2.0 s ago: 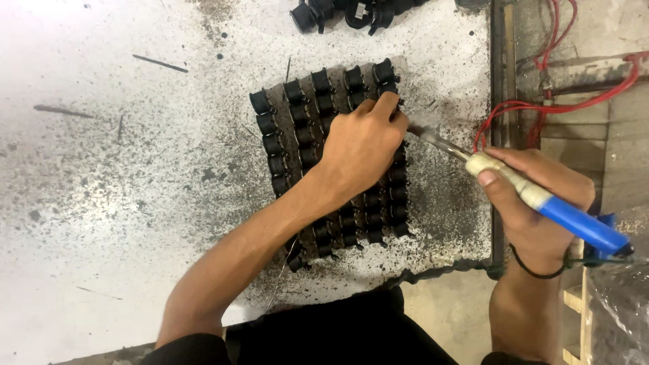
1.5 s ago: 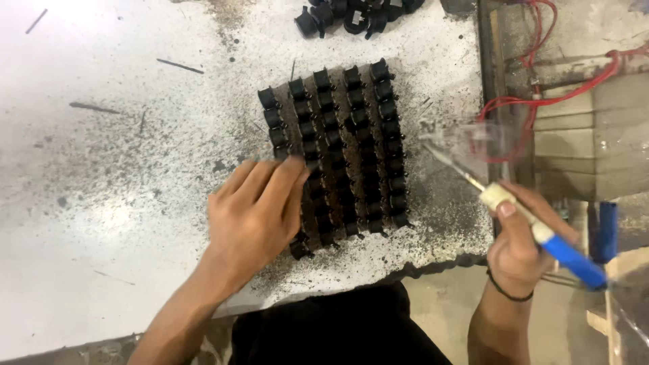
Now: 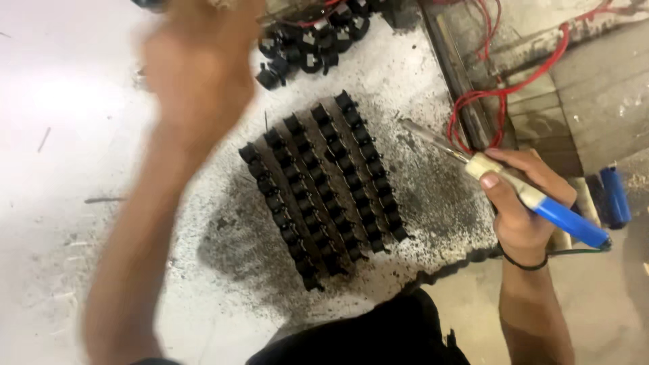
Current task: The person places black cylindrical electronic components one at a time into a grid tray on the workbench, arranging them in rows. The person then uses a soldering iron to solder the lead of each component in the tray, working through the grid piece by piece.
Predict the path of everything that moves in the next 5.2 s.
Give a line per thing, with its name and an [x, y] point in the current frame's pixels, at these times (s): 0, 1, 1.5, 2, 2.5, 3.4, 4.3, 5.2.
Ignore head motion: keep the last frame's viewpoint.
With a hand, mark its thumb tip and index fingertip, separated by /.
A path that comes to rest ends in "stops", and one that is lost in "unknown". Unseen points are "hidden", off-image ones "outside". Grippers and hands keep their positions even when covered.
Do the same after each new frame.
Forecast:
soldering iron with blue and cream handle: [507, 181] [474, 132] [469, 131] [463, 123] [485, 151] [478, 150] [454, 144] [432, 133]
thin silver solder wire: hidden [264, 207] [264, 208] [262, 206] [257, 203] [266, 217] [257, 219] [255, 237]
right hand: [488, 175]/[494, 158] [448, 130]/[450, 106] [432, 128]/[437, 104] [436, 121]/[442, 97] [457, 145]/[463, 126] [446, 148]/[454, 126] [430, 140]/[434, 120] [408, 133]/[413, 111]

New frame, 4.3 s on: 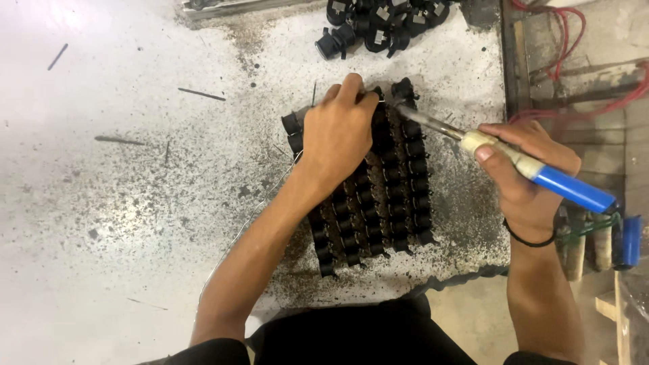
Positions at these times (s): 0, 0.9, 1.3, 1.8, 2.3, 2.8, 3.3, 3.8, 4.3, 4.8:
soldering iron with blue and cream handle: [507, 158] [495, 142] [505, 180] [506, 174] [498, 170] [523, 178] [510, 197] [496, 196] [504, 205] [505, 214]
thin silver solder wire: [275, 193] [269, 211] [282, 202] [285, 198] [288, 199] [275, 207] [286, 217] [290, 215] [278, 226] [289, 224]
left hand: [361, 114]/[369, 106] [368, 109]/[378, 92] [366, 134]/[375, 123] [375, 134]/[381, 126] [378, 132]/[385, 122] [366, 124]/[368, 120] [376, 150]/[385, 139] [384, 156]/[392, 142] [366, 153]/[374, 143] [379, 169]/[385, 160]
right hand: [483, 149]/[490, 128] [468, 137]/[479, 115] [484, 172]/[492, 151] [479, 165]/[490, 145] [466, 159]/[480, 138] [495, 168]/[501, 148] [485, 190]/[494, 170] [465, 186]/[479, 164] [492, 194]/[495, 177] [484, 208]/[496, 186]

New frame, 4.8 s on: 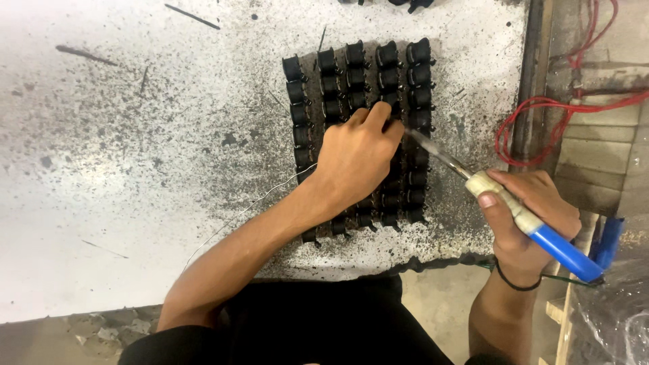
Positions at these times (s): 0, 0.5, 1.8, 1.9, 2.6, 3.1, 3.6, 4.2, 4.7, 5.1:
soldering iron with blue and cream handle: [503, 202] [499, 206] [483, 228] [477, 224] [493, 248] [478, 248] [468, 250] [493, 267] [490, 271] [472, 270]
thin silver solder wire: [276, 188] [282, 186] [283, 198] [283, 197] [274, 210] [275, 207] [279, 210] [277, 225] stops
left hand: [378, 143]/[387, 134] [389, 146]/[396, 135] [385, 164]/[393, 152] [386, 162]/[394, 148] [377, 180]/[385, 169] [381, 180]/[388, 169] [382, 182]/[396, 165] [375, 202]/[385, 187] [379, 203]/[389, 191] [382, 201]/[391, 186]
right hand: [484, 193]/[498, 172] [469, 188]/[488, 170] [458, 211]/[475, 189] [458, 211]/[476, 190] [469, 233]/[483, 215] [451, 230]/[469, 209] [446, 235]/[464, 218] [475, 259]/[484, 238] [461, 254]/[479, 235] [455, 258]/[472, 238]

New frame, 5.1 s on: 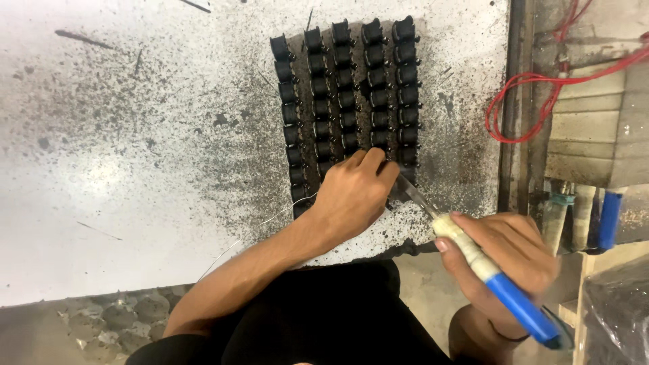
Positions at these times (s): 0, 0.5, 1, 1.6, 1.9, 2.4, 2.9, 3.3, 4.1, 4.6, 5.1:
soldering iron with blue and cream handle: [467, 249] [483, 273] [473, 276] [486, 299] [484, 301] [468, 303] [468, 299] [467, 298] [479, 274] [471, 274] [449, 273]
thin silver solder wire: [276, 214] [270, 233] [280, 230] [266, 246] [273, 244] [281, 243] [243, 263] [266, 253] [238, 264] [273, 245] [276, 240]
left hand: [376, 188]/[384, 172] [369, 208]/[375, 195] [379, 209]/[382, 199] [365, 221]/[373, 203] [369, 230]/[376, 217] [378, 224]/[384, 214] [338, 221]/[351, 204] [355, 227]/[361, 215] [344, 206]/[349, 188] [358, 212]/[365, 195] [363, 205]/[366, 194]
right hand: [449, 239]/[465, 217] [462, 263]/[474, 243] [447, 260]/[463, 235] [465, 287]/[475, 266] [459, 289]/[472, 268] [443, 283]/[458, 262] [452, 288]/[462, 265] [439, 282]/[455, 260] [457, 267]/[469, 244] [442, 260]/[458, 239] [426, 255]/[439, 236]

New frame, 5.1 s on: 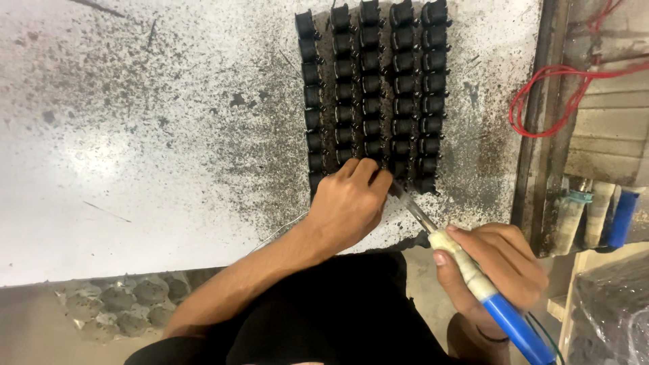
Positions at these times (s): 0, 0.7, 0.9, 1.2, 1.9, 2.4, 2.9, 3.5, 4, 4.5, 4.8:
soldering iron with blue and cream handle: [464, 267] [487, 242] [480, 245] [475, 241] [504, 218] [490, 215] [462, 208] [490, 190] [468, 182] [497, 171] [500, 155]
thin silver solder wire: [286, 227] hidden hidden hidden hidden [288, 248] [288, 246] [267, 249] [269, 247] stops
left hand: [376, 195]/[381, 184] [366, 184]/[376, 168] [372, 182]/[377, 168] [370, 180]/[377, 165] [363, 180]/[376, 160] [363, 159]/[373, 142] [370, 153]/[377, 138] [359, 127]/[369, 112] [367, 136]/[374, 121] [369, 120]/[375, 110] [363, 92]/[381, 64]
right hand: [441, 248]/[456, 229] [466, 231]/[477, 211] [458, 230]/[474, 210] [450, 226]/[468, 206] [485, 204]/[497, 189] [468, 203]/[478, 185] [436, 194]/[451, 172] [471, 179]/[481, 162] [441, 171]/[459, 147] [467, 158]/[482, 137] [480, 147]/[488, 131]

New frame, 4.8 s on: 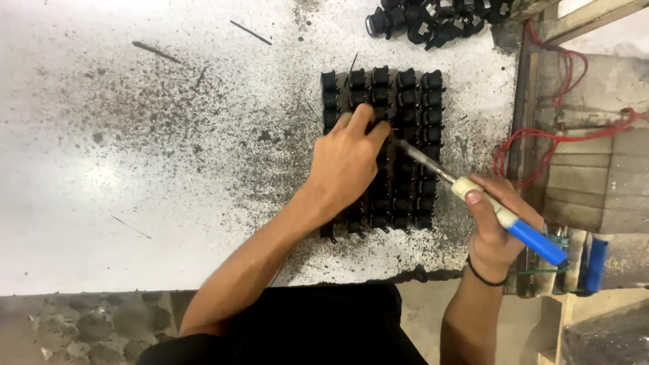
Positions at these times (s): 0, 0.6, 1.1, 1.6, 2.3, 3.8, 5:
soldering iron with blue and cream handle: [487, 202] [482, 202] [479, 201] [479, 200] [472, 190] [487, 188] [480, 183]
thin silver solder wire: [280, 270] [289, 267] [299, 269] [299, 270] [291, 265] [303, 240] [306, 236]
left hand: [371, 141]/[388, 119] [374, 158]/[379, 147] [380, 155]/[384, 146] [377, 155]/[380, 148] [383, 155]/[386, 144] [376, 142]/[384, 130] [378, 142]/[385, 133]
right hand: [470, 193]/[476, 180] [460, 191]/[473, 177] [455, 191]/[469, 177] [459, 190]/[470, 175] [446, 178]/[460, 161] [465, 178]/[475, 163] [458, 174]/[469, 158]

